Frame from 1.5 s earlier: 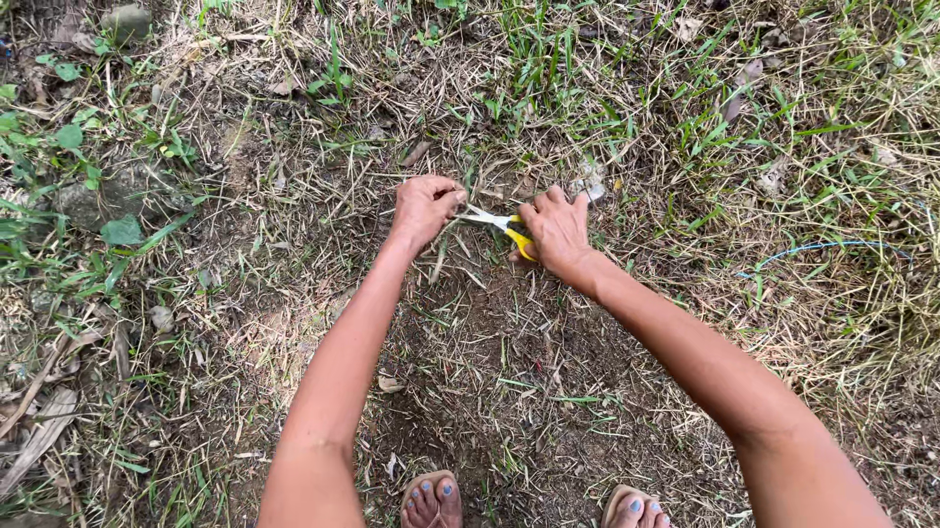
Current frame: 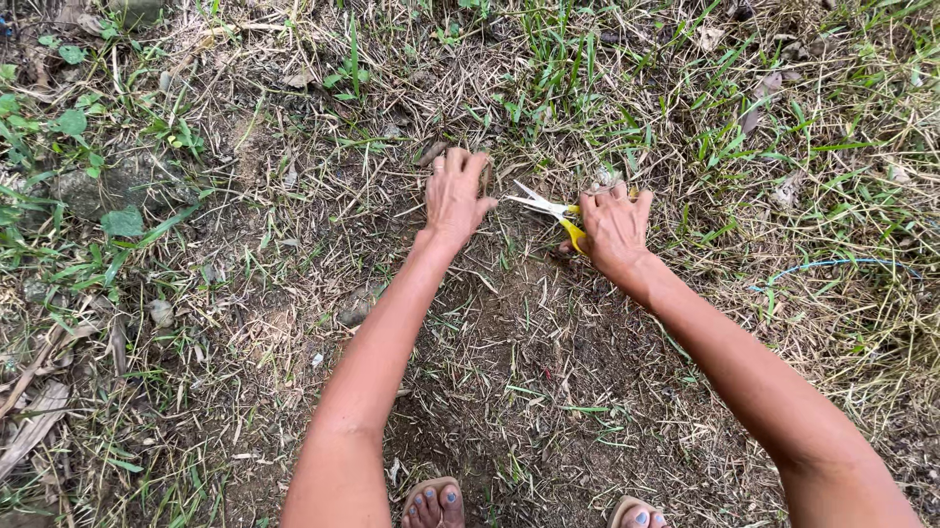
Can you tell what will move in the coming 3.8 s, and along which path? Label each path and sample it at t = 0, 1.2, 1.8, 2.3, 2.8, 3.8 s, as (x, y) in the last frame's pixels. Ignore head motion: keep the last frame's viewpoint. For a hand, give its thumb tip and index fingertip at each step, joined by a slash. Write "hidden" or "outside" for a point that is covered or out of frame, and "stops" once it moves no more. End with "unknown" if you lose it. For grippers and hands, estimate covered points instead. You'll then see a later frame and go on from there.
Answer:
yellow-handled scissors: (560, 211) (544, 210) (535, 222) (531, 214) (582, 254) (598, 285)
clump of dry grass: hidden (481, 164) (457, 166) (458, 160) (525, 247) (540, 238)
left hand: (490, 201)/(479, 164) (475, 174)/(480, 184) (452, 176)/(456, 190) (456, 182)/(455, 185) (505, 244)/(509, 249) (512, 221)/(518, 227)
right hand: (556, 253)/(587, 211) (550, 252)/(571, 205) (550, 260)/(553, 204) (538, 244)/(552, 209) (600, 292)/(602, 241) (599, 303)/(612, 282)

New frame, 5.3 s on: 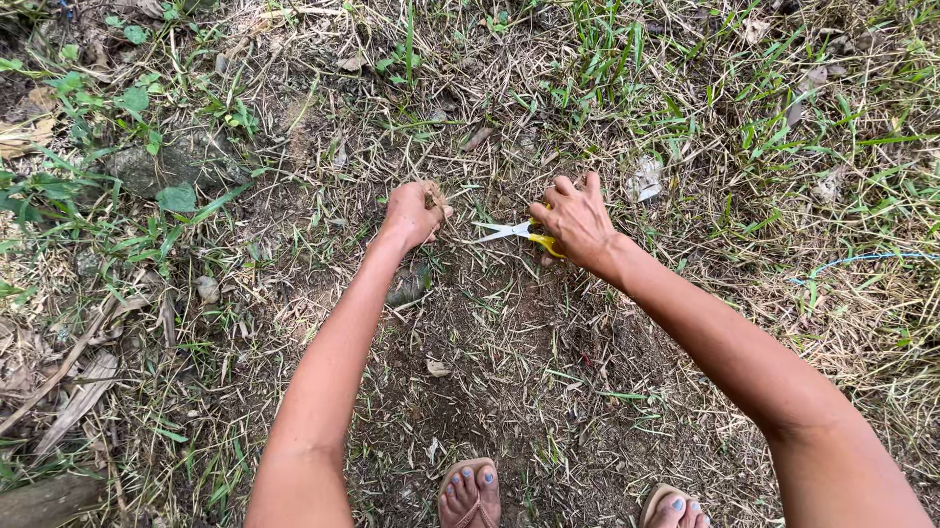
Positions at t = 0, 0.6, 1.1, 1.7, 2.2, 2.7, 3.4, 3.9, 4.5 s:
yellow-handled scissors: (523, 230) (517, 233) (496, 230) (432, 242) (425, 243) (596, 210) (560, 153) (551, 149) (614, 174)
clump of dry grass: (436, 198) (324, 169) hidden hidden hidden hidden hidden hidden hidden
left hand: (450, 210)/(443, 209) (313, 175)/(325, 169) (410, 251)/(408, 226) (385, 231)/(387, 225) (389, 230)/(393, 223) (547, 151)/(573, 125) (526, 120)/(532, 121) (524, 114)/(529, 116) (539, 133)/(531, 142)
right hand: (538, 260)/(542, 214) (537, 262)/(541, 222) (516, 240)/(516, 213) (452, 234)/(454, 233) (458, 242)/(456, 234) (585, 249)/(619, 214) (560, 173)/(583, 156) (552, 171)/(574, 148) (628, 196)/(645, 175)

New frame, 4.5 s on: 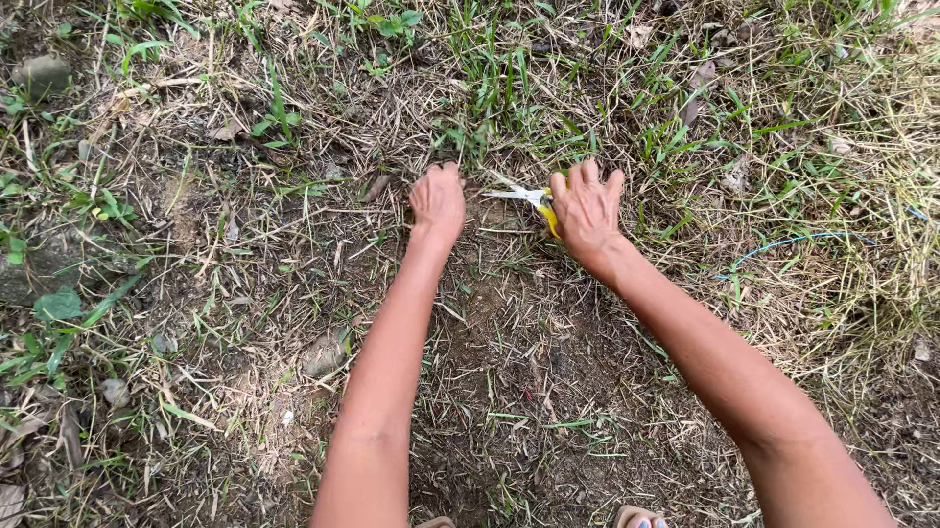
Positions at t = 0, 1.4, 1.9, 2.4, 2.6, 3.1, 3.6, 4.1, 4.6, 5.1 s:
yellow-handled scissors: (535, 198) (498, 176) (467, 166) (456, 161) (465, 161) (493, 177) (481, 171) (482, 186) (458, 228) (465, 238)
tuft of green and dry grass: (458, 153) (430, 146) (428, 145) (423, 144) (428, 148) (427, 165) (407, 166) (393, 182) (388, 191) (411, 240)
left hand: (457, 167)/(451, 176) (420, 149)/(413, 152) (423, 151)/(423, 162) (420, 152)/(418, 162) (424, 176)/(408, 160) (409, 180)/(417, 188) (390, 181)/(402, 183) (382, 202)/(389, 198) (377, 203)/(384, 204) (391, 254)/(405, 241)
right hand: (553, 218)/(565, 196) (507, 215)/(527, 170) (500, 165)/(490, 166) (485, 157)/(480, 157) (513, 166)/(494, 146) (543, 180)/(521, 157) (518, 176)/(510, 162) (510, 200)/(507, 174) (470, 258)/(475, 215) (470, 261)/(480, 228)

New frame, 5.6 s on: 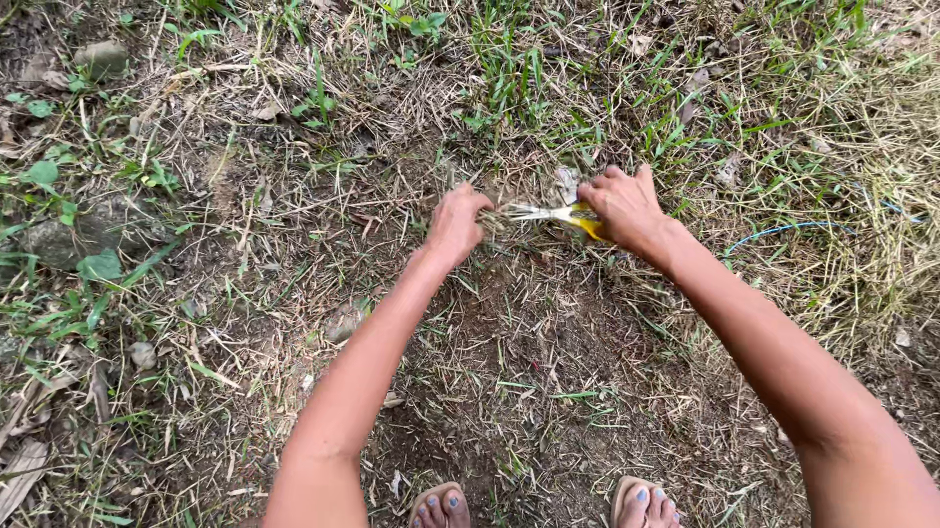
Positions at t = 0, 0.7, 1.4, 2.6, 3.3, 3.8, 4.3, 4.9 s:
yellow-handled scissors: (566, 216) (553, 246) (548, 254) (602, 253) (604, 247) (609, 271) (570, 267) (564, 267)
tuft of green and dry grass: (493, 219) (510, 233) (509, 234) (535, 220) (533, 211) (553, 242) (549, 235) (567, 211)
left hand: (474, 228)/(488, 211) (500, 242)/(508, 228) (508, 241)/(509, 227) (544, 228)/(537, 222) (536, 220)/(533, 216) (552, 254)/(552, 239) (549, 250)/(550, 236) (574, 222)/(563, 209)
right hand: (582, 226)/(591, 203) (565, 285)/(578, 237) (552, 283)/(569, 253) (620, 258)/(623, 246) (618, 282)/(633, 241) (624, 309)/(632, 261) (567, 305)/(593, 269) (575, 295)/(587, 263)

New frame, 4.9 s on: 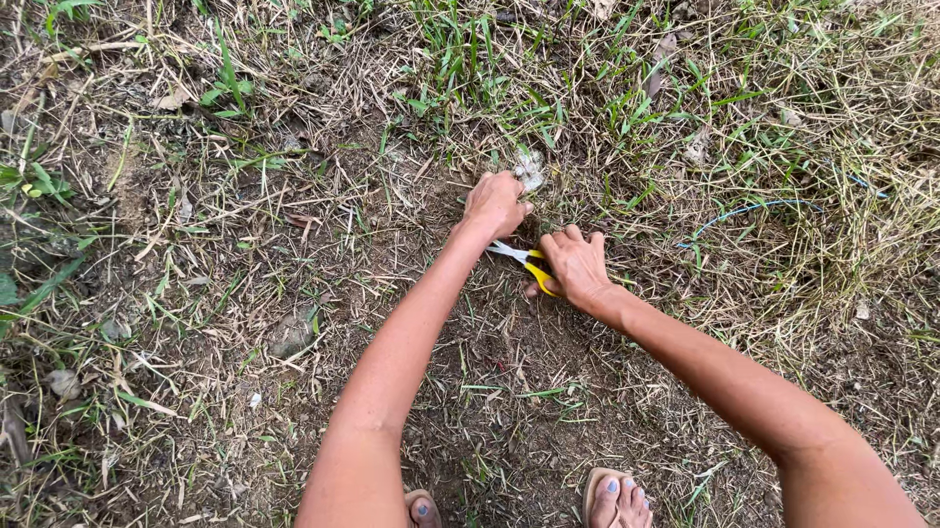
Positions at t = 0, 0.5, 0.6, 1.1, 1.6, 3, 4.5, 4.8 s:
yellow-handled scissors: (523, 257) (622, 312) (619, 312) (599, 268) (535, 265) (528, 231) (454, 223) (456, 226)
tuft of green and dry grass: (523, 197) (521, 204) (519, 206) (425, 197) hidden hidden hidden hidden
left hand: (531, 209)/(519, 195) (527, 221)/(515, 210) (525, 222)/(510, 211) (408, 216)/(418, 196) (20, 453)/outside (376, 249)/(369, 248) (380, 304)/(366, 265) (343, 271)/(347, 274)
right hand: (535, 285)/(546, 251) (632, 320)/(615, 336) (633, 308)/(607, 330) (592, 277)/(589, 287) (551, 280)/(549, 257) (535, 227)/(545, 228) (471, 248)/(478, 209) (486, 229)/(469, 198)

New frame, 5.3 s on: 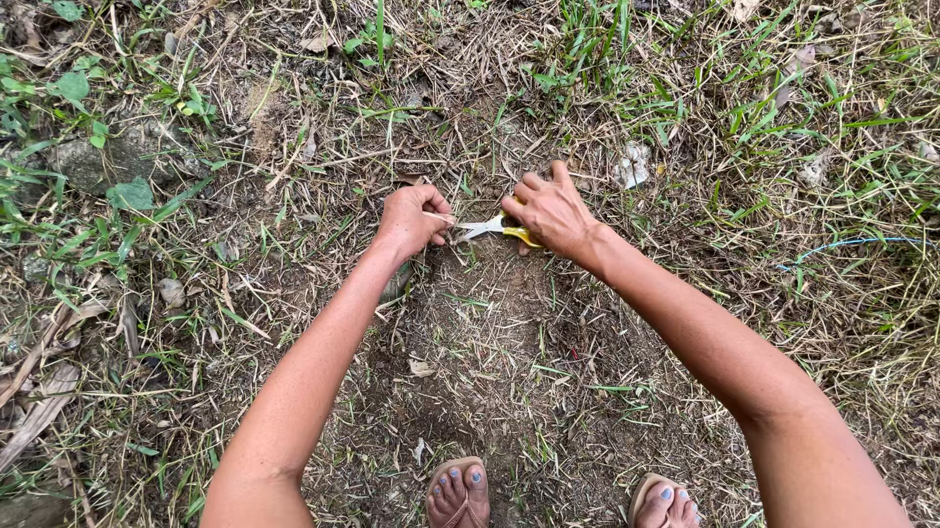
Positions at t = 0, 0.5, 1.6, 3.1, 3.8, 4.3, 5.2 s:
yellow-handled scissors: (496, 226) (523, 217) (493, 213) (604, 185) (636, 178) (598, 165) (640, 176)
short dry stalk: (441, 217) (466, 254) (426, 183) hidden hidden hidden hidden
left hand: (447, 220)/(447, 216) (453, 250)/(465, 228) (440, 200)/(439, 187) (542, 181)/(538, 143) (559, 171)/(554, 123) (552, 134)/(547, 133) (565, 184)/(579, 183)
right hand: (515, 247)/(520, 210) (555, 201)/(539, 190) (517, 198)/(514, 192) (606, 230)/(631, 181) (624, 217)/(660, 178) (596, 190)/(619, 163) (657, 189)/(664, 169)

